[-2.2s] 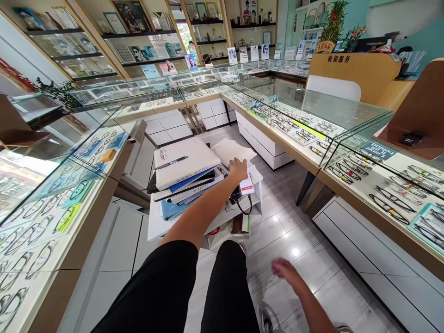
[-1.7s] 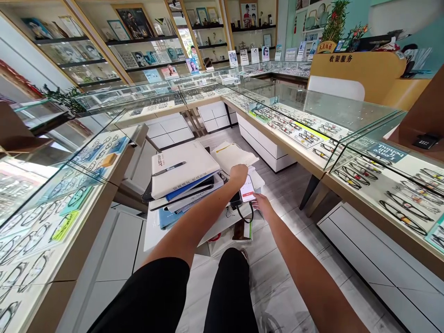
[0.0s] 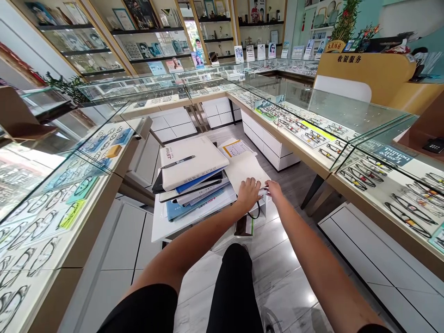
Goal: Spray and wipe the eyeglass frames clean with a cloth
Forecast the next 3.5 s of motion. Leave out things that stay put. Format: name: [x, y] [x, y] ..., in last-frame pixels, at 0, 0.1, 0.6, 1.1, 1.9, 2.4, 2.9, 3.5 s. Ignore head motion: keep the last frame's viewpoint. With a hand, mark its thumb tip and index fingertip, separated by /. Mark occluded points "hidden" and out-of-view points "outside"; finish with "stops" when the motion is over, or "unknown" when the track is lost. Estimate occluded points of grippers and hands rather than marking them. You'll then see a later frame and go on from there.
cream paper booklet: [246, 172] [246, 172] [246, 171] [247, 170] [248, 175] [246, 171] [246, 173] [258, 177]
left hand: [261, 194]/[258, 184] [262, 196]/[258, 185] [263, 196]/[260, 187] [266, 193]/[261, 185] [258, 198]/[259, 203] unknown
right hand: [264, 178]/[264, 181] [264, 180]/[264, 183] [265, 179]/[264, 182] [267, 175]/[267, 177] [268, 178]/[269, 178] [265, 178]/[266, 179] [273, 180]/[272, 182] outside

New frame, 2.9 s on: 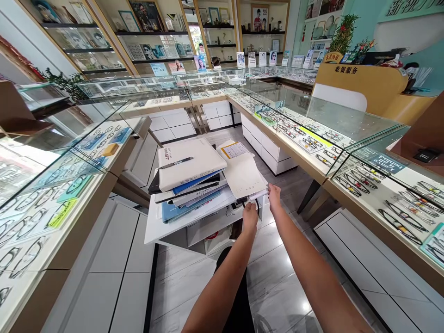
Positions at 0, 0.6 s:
cream paper booklet: [244, 176] [256, 181]
left hand: [255, 199]/[253, 199] [304, 311]/[292, 297]
right hand: [270, 184]/[270, 186] outside

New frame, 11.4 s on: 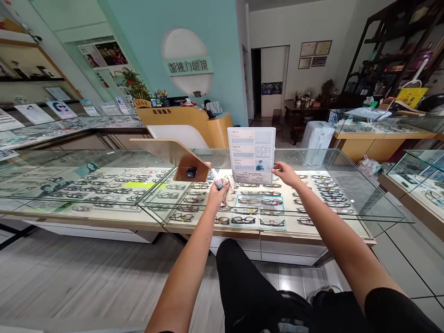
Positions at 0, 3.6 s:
right hand: [271, 169]/[272, 165] [291, 157]/[301, 145]

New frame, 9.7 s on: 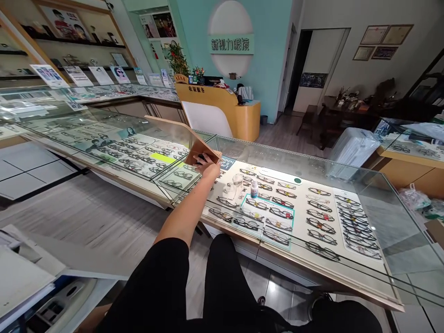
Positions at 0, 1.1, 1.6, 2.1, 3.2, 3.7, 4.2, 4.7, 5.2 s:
wooden tabletop mirror: [189, 142] [183, 140] [184, 141] [178, 140] [167, 131] [165, 130] [165, 131] [162, 127] [160, 125]
left hand: [220, 163]/[201, 155] [213, 160]/[195, 152] [195, 156]/[178, 150] [187, 142]/[170, 131] [177, 135]/[161, 128] [176, 134]/[161, 126] [198, 153]/[183, 141] [196, 151]/[186, 143] [192, 146]/[183, 141]

